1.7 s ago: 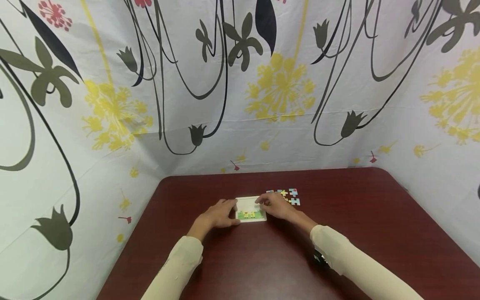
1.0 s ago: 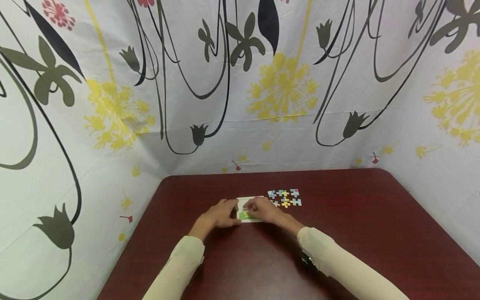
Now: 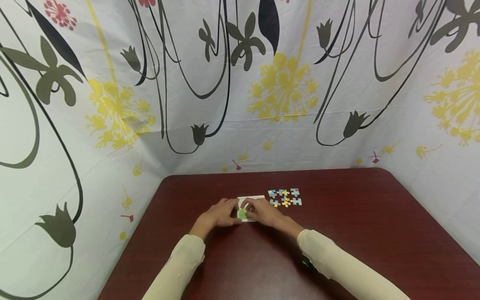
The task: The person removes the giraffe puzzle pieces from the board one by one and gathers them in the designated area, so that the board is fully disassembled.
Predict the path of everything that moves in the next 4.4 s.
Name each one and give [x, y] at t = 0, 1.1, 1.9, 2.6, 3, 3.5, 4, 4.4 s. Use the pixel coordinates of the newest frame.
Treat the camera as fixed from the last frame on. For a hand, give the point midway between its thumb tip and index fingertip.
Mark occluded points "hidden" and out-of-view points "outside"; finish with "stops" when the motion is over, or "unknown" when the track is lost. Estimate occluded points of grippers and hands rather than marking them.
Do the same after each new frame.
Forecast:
green corner puzzle piece: [243, 214] [268, 209] [275, 213] stops
right hand: [248, 211] [274, 205] [280, 209] [276, 208] [267, 209] [259, 214] stops

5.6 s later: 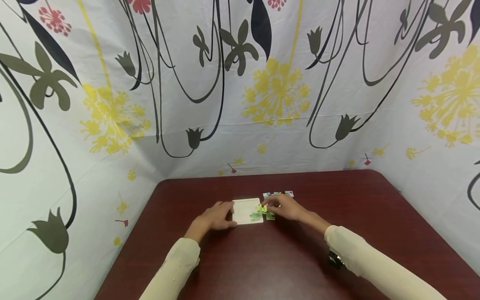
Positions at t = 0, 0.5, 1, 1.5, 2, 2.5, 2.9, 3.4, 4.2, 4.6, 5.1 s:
yellow and green puzzle piece: [262, 209] [274, 211] [282, 213] [283, 215] [283, 215] [282, 216] [282, 217] hidden hidden hidden hidden
right hand: [270, 207] [282, 207] [288, 210] [290, 212] [290, 213] [287, 212] [279, 211] [268, 212] [258, 217] [257, 218] [266, 216]

